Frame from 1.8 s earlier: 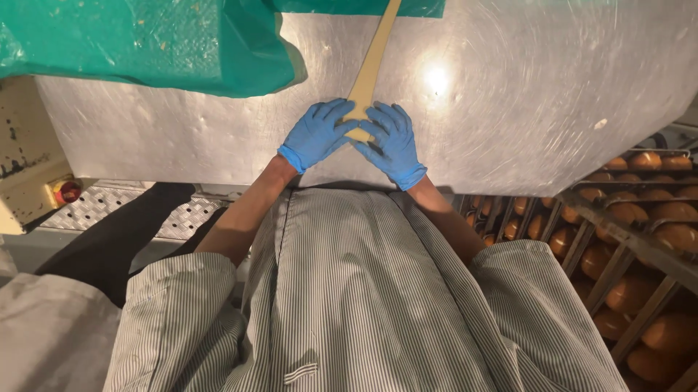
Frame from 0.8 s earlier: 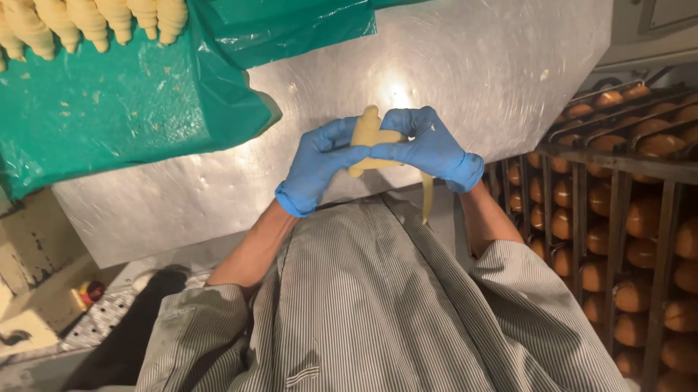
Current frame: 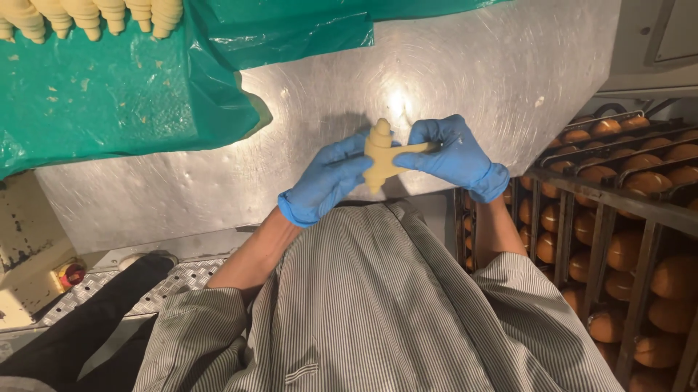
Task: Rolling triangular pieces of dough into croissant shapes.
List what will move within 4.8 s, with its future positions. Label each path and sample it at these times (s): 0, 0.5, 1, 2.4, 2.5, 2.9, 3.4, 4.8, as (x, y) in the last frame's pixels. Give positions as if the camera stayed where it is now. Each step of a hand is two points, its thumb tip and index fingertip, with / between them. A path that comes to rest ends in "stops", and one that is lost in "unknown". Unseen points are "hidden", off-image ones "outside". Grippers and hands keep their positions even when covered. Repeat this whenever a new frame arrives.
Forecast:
dough triangle rolled into a croissant: (381, 156) (381, 149) (381, 147) (392, 146) (391, 145) (391, 144) (385, 144) (56, 79)
left hand: (368, 164)/(378, 135) (366, 159)/(377, 132) (374, 153)/(388, 126) (392, 160)/(403, 128) (390, 159)/(403, 127) (387, 155)/(399, 125) (390, 162)/(395, 123) (127, 96)/(93, 66)
right hand: (399, 160)/(409, 153) (405, 156)/(418, 151) (405, 153)/(418, 146) (412, 154)/(423, 147) (415, 152)/(427, 147) (410, 144)/(423, 144) (407, 141)/(417, 140) (309, 104)/(338, 68)

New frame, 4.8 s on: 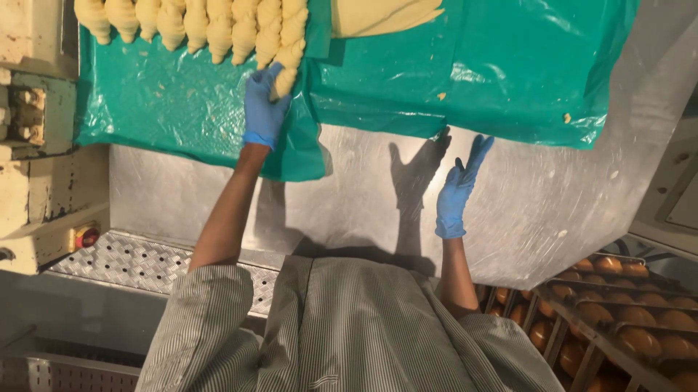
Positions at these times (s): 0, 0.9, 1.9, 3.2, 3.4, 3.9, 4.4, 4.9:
dough triangle rolled into a croissant: (284, 82) outside stops
flat dough triangle: hidden outside outside outside outside (362, 151) (388, 167) (387, 169)
left hand: (287, 96)/(276, 65) (283, 80)/(252, 36) outside outside outside (338, 144)/(377, 154) (380, 178)/(392, 172) (359, 188)/(361, 190)
right hand: (452, 161)/(491, 140) outside outside outside outside (366, 154)/(365, 144) (431, 174)/(402, 175) (402, 157)/(401, 144)

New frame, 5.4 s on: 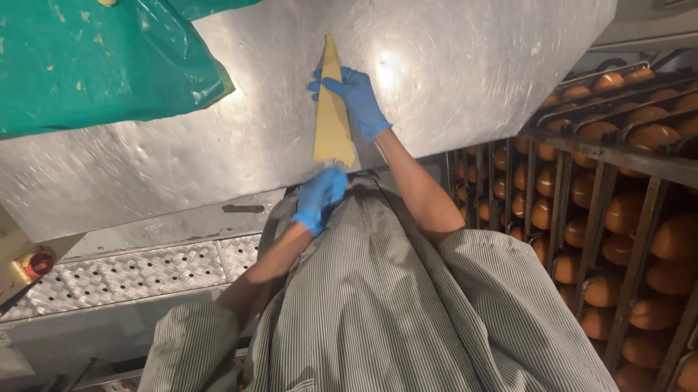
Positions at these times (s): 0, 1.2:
flat dough triangle: (332, 118) (348, 82)
left hand: (329, 173)/(333, 167) (366, 181)/(362, 141)
right hand: (326, 81)/(318, 75) outside

